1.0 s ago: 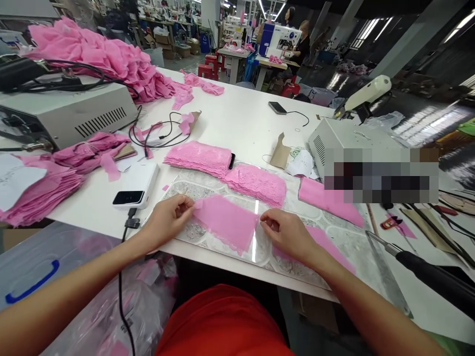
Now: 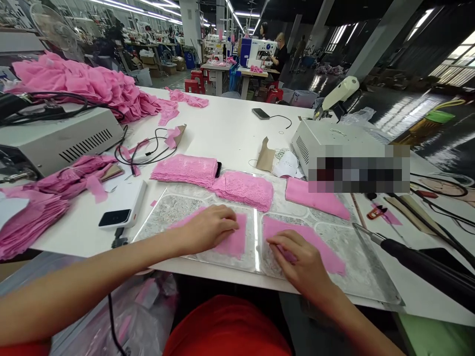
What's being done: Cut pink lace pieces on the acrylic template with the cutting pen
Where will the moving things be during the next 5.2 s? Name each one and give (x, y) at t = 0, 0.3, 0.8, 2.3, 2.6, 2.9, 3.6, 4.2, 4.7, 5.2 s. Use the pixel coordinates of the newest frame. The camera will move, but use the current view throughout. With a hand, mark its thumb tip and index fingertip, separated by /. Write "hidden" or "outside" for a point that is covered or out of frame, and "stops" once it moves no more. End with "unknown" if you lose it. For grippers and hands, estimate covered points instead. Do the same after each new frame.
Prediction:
pink lace piece: (303, 244) (298, 244) (301, 245) (300, 248) (299, 249) (299, 250) (298, 248) (297, 249) (322, 244) (322, 244)
left hand: (235, 228)/(238, 231) (266, 241)/(268, 244) (266, 251)/(266, 243) (264, 230)/(263, 238) (264, 230)/(262, 236) (262, 231)/(262, 236) (262, 231)/(261, 238) (261, 232)/(261, 238) (272, 239)/(282, 234) (295, 251)/(311, 246)
right hand: (274, 246)/(266, 245) (283, 228)/(277, 227) (273, 221)/(268, 223) (276, 225)/(264, 220) (273, 228)/(268, 228) (274, 226)/(272, 226) (277, 222)/(273, 224) (276, 222)/(272, 224) (338, 227)/(327, 227) (361, 271)/(353, 261)

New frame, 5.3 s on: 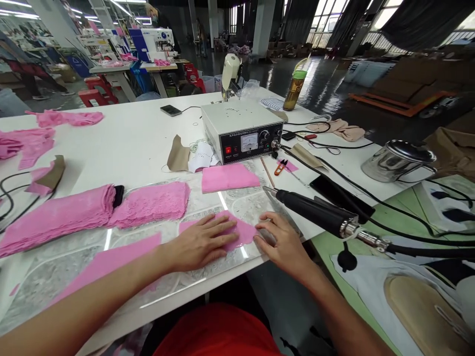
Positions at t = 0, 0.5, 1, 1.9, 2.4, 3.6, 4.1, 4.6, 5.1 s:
black cutting pen: (313, 211) (313, 211) (328, 217) (366, 235) (360, 239) hidden (265, 251) (239, 252) (231, 254)
left hand: (225, 252)/(241, 236) (231, 250)/(249, 236) (236, 251)/(256, 238) (238, 258)/(255, 239) (240, 260)/(256, 240) (215, 255)/(230, 244) (165, 273)/(195, 263) (168, 272)/(197, 263) (172, 271)/(197, 265)
right hand: (258, 234)/(256, 230) (270, 231)/(270, 236) unknown

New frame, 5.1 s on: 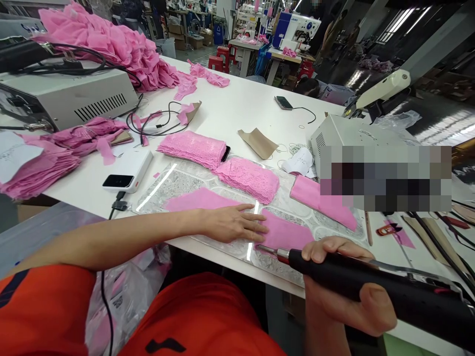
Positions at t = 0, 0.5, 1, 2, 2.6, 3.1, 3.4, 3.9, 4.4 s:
black cutting pen: (379, 287) (373, 284) (355, 281) (326, 265) (315, 260) (310, 256) (285, 244) (233, 220) (191, 200)
left hand: (244, 234)/(263, 246) (244, 234)/(262, 247) (232, 220)/(250, 227) (202, 236)/(219, 231) (202, 239)/(218, 231) (200, 234)/(217, 226) (169, 199)/(191, 204) (159, 201)/(184, 204) (161, 202)/(182, 206)
right hand: (366, 282)/(341, 253) (357, 279)/(335, 259) (364, 285)/(339, 256) (321, 268)/(300, 240) (311, 263)/(291, 238) (304, 257)/(289, 239) (300, 254)/(284, 228) (232, 217)/(221, 197) (185, 194)/(177, 182)

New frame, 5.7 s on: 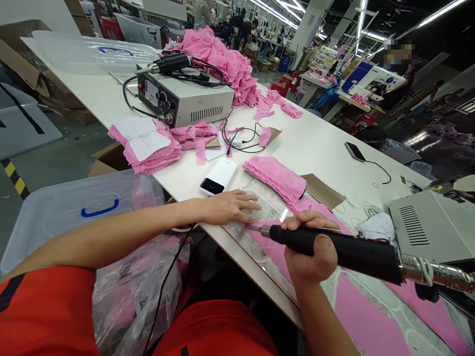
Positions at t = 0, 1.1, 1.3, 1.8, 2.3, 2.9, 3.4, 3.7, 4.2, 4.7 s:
black cutting pen: (338, 250) (398, 258) (430, 271) outside outside outside outside (392, 238) (377, 232) (380, 232)
left hand: (238, 214)/(252, 226) (236, 225)/(258, 231) (271, 242)/(283, 244) (303, 284)/(312, 273) (304, 286)/(314, 274) (304, 287)/(314, 275) (294, 278)/(301, 261) (254, 250)/(263, 238) (241, 247)/(253, 236) (241, 249)/(251, 236)
right hand: (317, 235)/(310, 227) (378, 239)/(367, 229) (410, 253)/(396, 240) outside/(463, 291) (474, 306)/(454, 286) (459, 297)/(447, 288) (445, 275)/(429, 259) (372, 222)/(364, 217) (361, 216)/(353, 212) (363, 217)/(354, 213)

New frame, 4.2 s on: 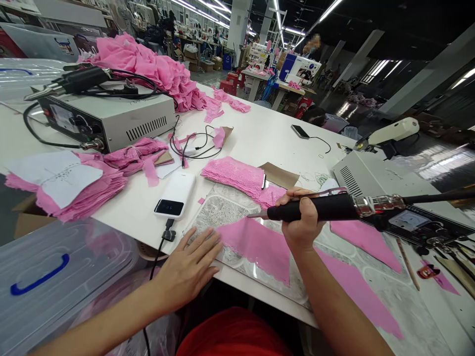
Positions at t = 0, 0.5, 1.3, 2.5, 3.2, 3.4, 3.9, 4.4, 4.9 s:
black cutting pen: (315, 209) (317, 208) (314, 215) (280, 218) (297, 215) (296, 215) (315, 210) (307, 209) (342, 215)
left hand: (215, 264)/(225, 246) (216, 265)/(223, 247) (213, 268)/(223, 249) (214, 272)/(221, 250) (214, 271)/(222, 249) (213, 271)/(222, 249) (214, 270)/(222, 248) (213, 269)/(222, 248) (225, 256)/(236, 242)
right hand: (302, 199)/(296, 196) (303, 199)/(297, 197) (299, 204)/(293, 202) (262, 210)/(258, 209) (282, 206)/(276, 204) (280, 206)/(275, 206) (301, 200)/(296, 200) (292, 199)/(288, 200) (321, 204)/(314, 202)

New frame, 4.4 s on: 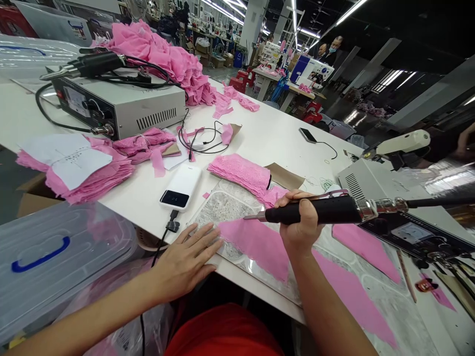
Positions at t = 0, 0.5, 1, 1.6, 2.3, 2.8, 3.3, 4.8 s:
black cutting pen: (316, 211) (352, 219) (359, 229) (351, 226) (377, 232) (376, 233) (397, 242) (422, 267)
left hand: (214, 262)/(224, 242) (227, 250)/(239, 238) (250, 233)/(256, 225) (252, 236)/(257, 227) (251, 237)/(257, 226) (251, 237)/(257, 226) (253, 238)/(261, 229) (279, 293)/(293, 279)
right hand: (302, 199)/(296, 200) (331, 206)/(323, 204) (340, 216)/(333, 212) (334, 214)/(327, 210) (353, 218)/(346, 215) (355, 220)/(347, 218) (373, 226)/(364, 224) (392, 252)/(381, 247)

